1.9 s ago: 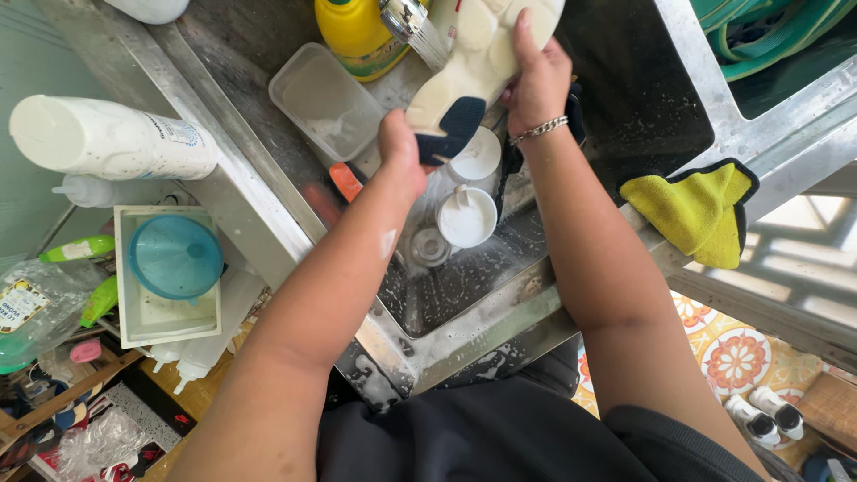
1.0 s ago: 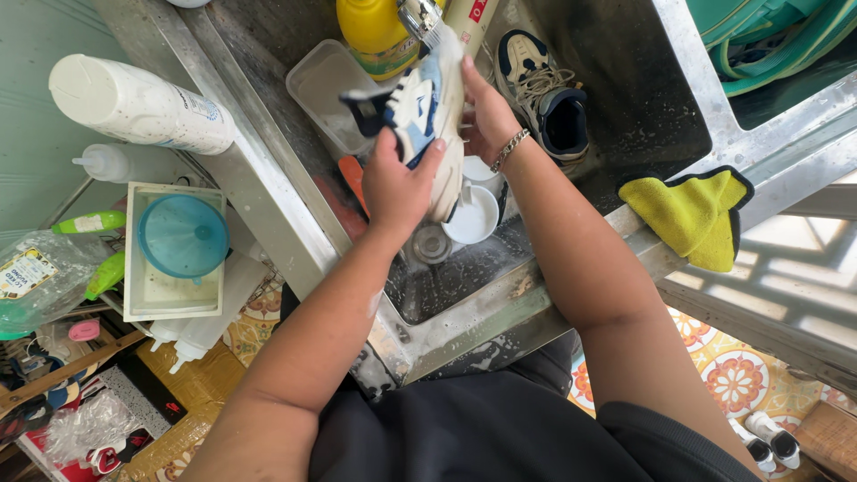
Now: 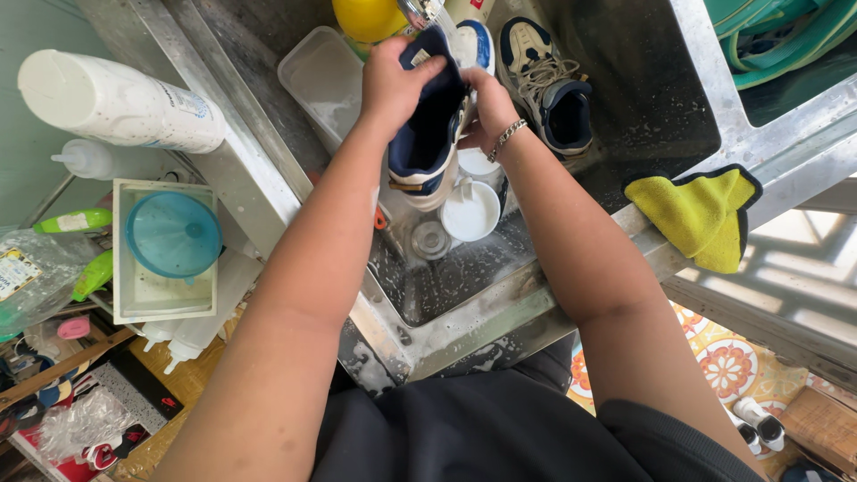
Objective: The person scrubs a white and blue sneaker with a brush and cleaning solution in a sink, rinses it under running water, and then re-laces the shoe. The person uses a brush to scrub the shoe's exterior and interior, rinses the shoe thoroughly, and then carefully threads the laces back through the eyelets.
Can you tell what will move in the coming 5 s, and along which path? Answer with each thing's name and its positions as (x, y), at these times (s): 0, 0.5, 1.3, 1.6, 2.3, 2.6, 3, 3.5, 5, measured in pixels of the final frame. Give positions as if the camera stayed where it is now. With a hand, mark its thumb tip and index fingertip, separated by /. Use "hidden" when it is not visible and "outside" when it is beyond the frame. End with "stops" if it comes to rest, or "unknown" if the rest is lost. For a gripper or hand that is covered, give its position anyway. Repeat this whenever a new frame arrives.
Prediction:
white and blue unlaced sneaker: (438, 118) (446, 127) (448, 132) (448, 127) (455, 116) (469, 85) (460, 90) (473, 79) (515, 59)
left hand: (443, 59)/(426, 41) (470, 25)/(471, 38) (475, 13)/(469, 56) (465, 10)/(472, 40) (499, 16)/(473, 60) (451, 59)/(434, 54) (473, 84)/(452, 58) (458, 75)/(447, 53) (456, 88)/(467, 81)
right hand: (463, 74)/(447, 91) (471, 80)/(454, 95) (466, 83)/(454, 91) (462, 85)/(473, 88) (488, 68)/(464, 77) (496, 60)/(500, 58) (483, 62)/(491, 55) (465, 93)/(504, 58) (518, 54)/(569, 41)

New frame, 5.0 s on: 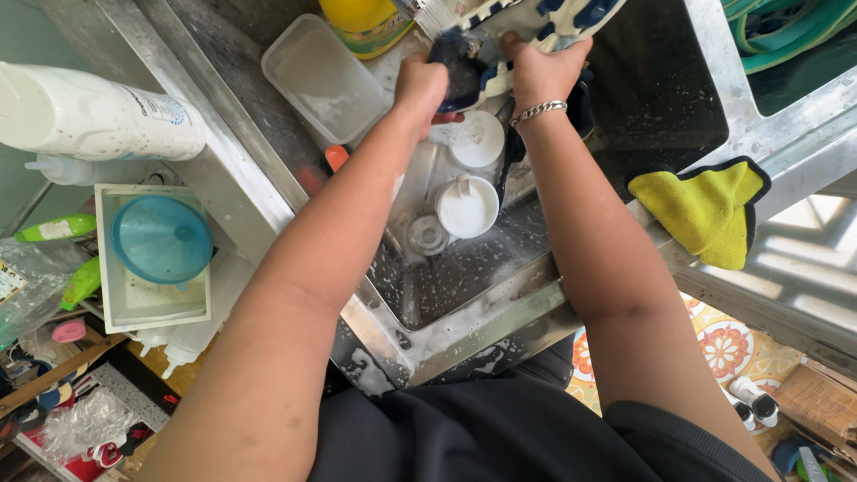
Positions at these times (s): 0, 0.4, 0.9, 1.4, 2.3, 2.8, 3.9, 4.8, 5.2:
white and blue unlaced sneaker: (506, 40) (516, 36) (510, 36) (530, 33) (534, 82) (529, 49) (464, 82) stops
left hand: (445, 73)/(457, 65) (459, 82)/(450, 59) (445, 63)/(451, 47) (472, 76)/(469, 56) (467, 35)/(485, 31) (467, 28)/(484, 47) (445, 100)/(447, 105) (444, 109)/(449, 108) (438, 103)/(444, 109)
right hand: (509, 35)/(564, 18) (524, 29)/(587, 19) (524, 28)/(585, 7) (551, 17)/(620, 7) (564, 55)/(583, 16) (574, 22)/outside (508, 18)/(516, 10) (441, 94)/(436, 67) (440, 95)/(441, 61)

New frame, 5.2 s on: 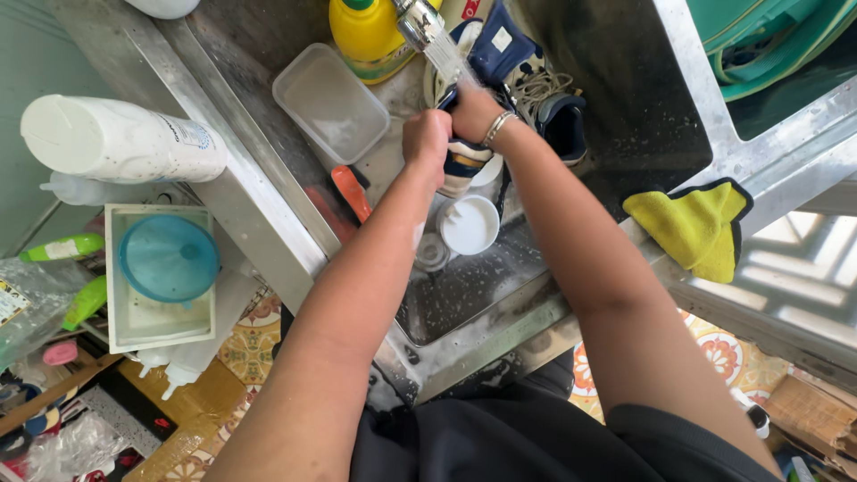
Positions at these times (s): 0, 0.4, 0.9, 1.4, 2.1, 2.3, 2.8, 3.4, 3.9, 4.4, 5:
white and blue unlaced sneaker: (469, 96) (454, 91) (468, 102) (466, 102) (465, 103) (474, 107) (458, 109) (470, 106) (466, 107) (484, 99) (510, 94)
left hand: (446, 121)/(451, 126) (430, 115)/(437, 122) (446, 120)/(447, 126) (439, 115)/(440, 127) (443, 122)/(443, 126) (455, 132)/(455, 133) (430, 115)/(439, 120) (445, 113)/(448, 122) (442, 115)/(446, 125) (454, 118)/(457, 116) (464, 118)/(493, 80)
right hand: (445, 112)/(445, 80) (432, 109)/(438, 104) (444, 103)/(448, 79) (442, 115)/(450, 100) (437, 118)/(437, 108) (444, 111)/(444, 89) (433, 117)/(440, 111) (452, 109)/(461, 100) (466, 102)/(470, 102) (533, 79)/(527, 64) (570, 29)/(524, 33)

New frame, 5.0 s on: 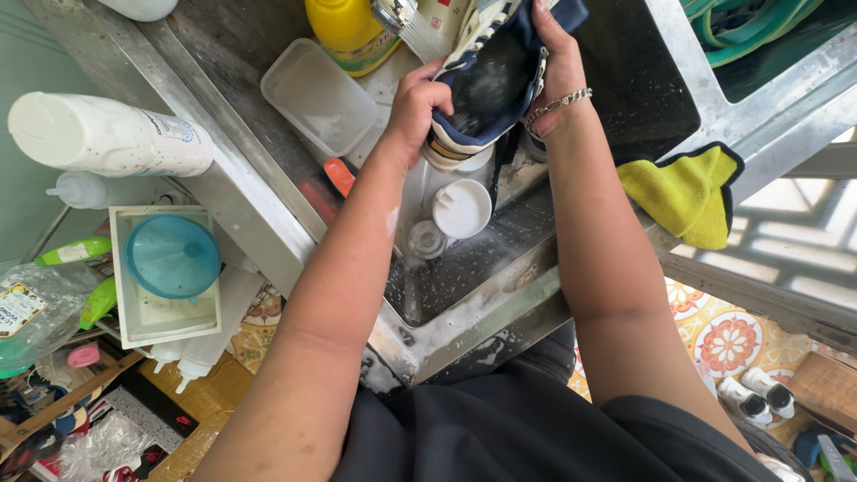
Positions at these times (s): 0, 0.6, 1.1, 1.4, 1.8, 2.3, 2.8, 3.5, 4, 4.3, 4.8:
white and blue unlaced sneaker: (489, 74) (506, 40) (471, 116) (540, 37) (496, 38) (460, 59) (465, 60) stops
left hand: (445, 101)/(472, 61) (424, 70)/(448, 63) (441, 59)/(466, 73) (437, 42)/(448, 94) (486, 92)/(461, 76) (453, 54)/(454, 50) (456, 30)/(458, 49) (435, 30)/(462, 42) (445, 34)/(452, 60) (457, 35)/(458, 66) (469, 51)/(471, 63)
right hand: (543, 0)/(499, 10) (546, 10)/outside (486, 105)/(501, 96) (541, 23)/outside (530, 1)/(533, 21) (474, 46)/(463, 35) (483, 51)/(465, 34) (491, 43)/(460, 53) (482, 47)/(450, 56) (483, 47)/(452, 54) (491, 49)/(462, 56)

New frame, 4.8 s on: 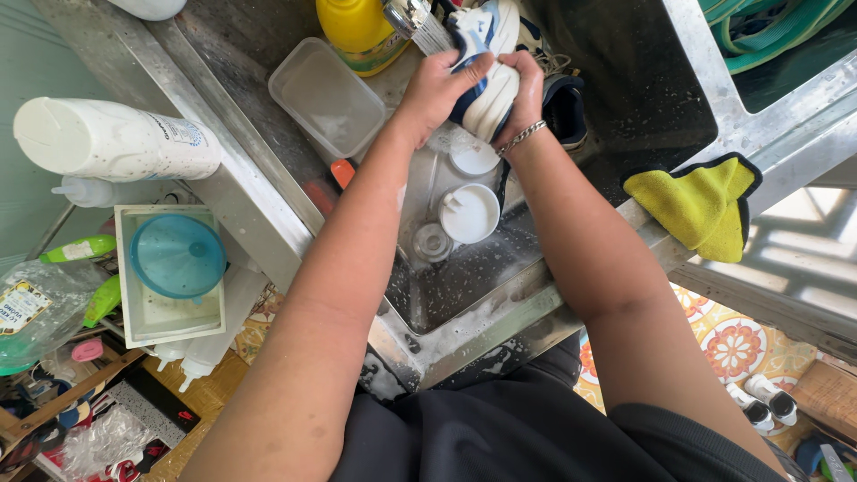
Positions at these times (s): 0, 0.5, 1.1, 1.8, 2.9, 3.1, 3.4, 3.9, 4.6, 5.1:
white and blue unlaced sneaker: (487, 70) (482, 65) (477, 72) (491, 87) (493, 58) (489, 57) (492, 56) (502, 60) (490, 63) (510, 45)
left hand: (489, 58)/(489, 69) (484, 45)/(484, 55) (481, 63)/(485, 70) (498, 57)/(517, 79) (494, 64)/(495, 54) (493, 51)/(490, 70) (507, 87)/(491, 49) (507, 48)/(497, 56) (493, 16)/(461, 68) (485, 19)/(493, 43)
right hand: (509, 55)/(479, 61) (504, 51)/(473, 57) (500, 60)/(467, 65) (521, 84)/(487, 76) (520, 38)/(497, 34) (514, 46)/(485, 46) (518, 47)/(485, 47) (524, 46)/(488, 43) (508, 44)/(473, 43) (539, 18)/outside

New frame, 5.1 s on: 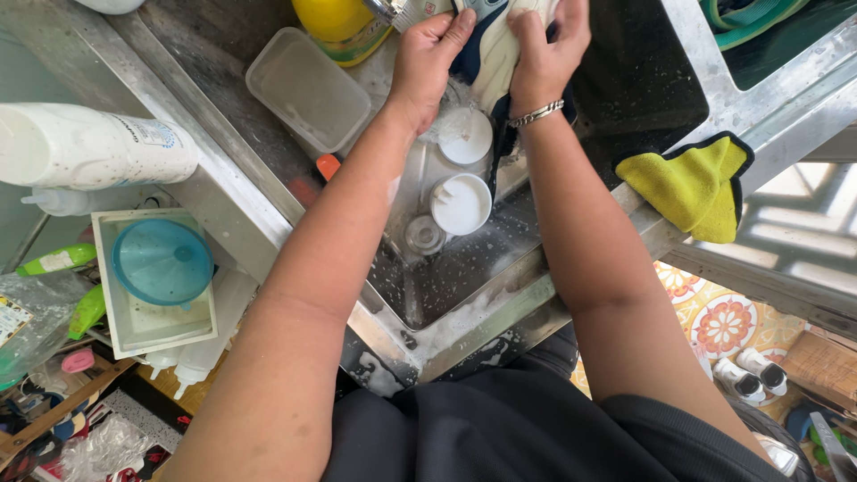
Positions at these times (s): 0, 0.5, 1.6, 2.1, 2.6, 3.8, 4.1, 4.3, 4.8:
white and blue unlaced sneaker: (495, 43) (514, 39) (463, 109) (474, 118) (477, 120) (448, 93) (441, 89) (450, 76) (470, 48)
left hand: (469, 18)/(478, 41) (460, 32)/(471, 19) (449, 46)/(436, 76) (427, 32)/(436, 31) (453, 29)/(461, 47) (432, 97)/(401, 63) (424, 97)/(431, 62) (426, 68)/(428, 69) (426, 54)/(447, 82)
right hand: (523, 14)/outside (508, 62)/outside (477, 109)/(464, 116) (499, 128)/(497, 135) (487, 113)/(485, 113) (441, 76)/(431, 98) (439, 88)/(439, 85) (452, 71)/(456, 59) (473, 38)/(505, 20)

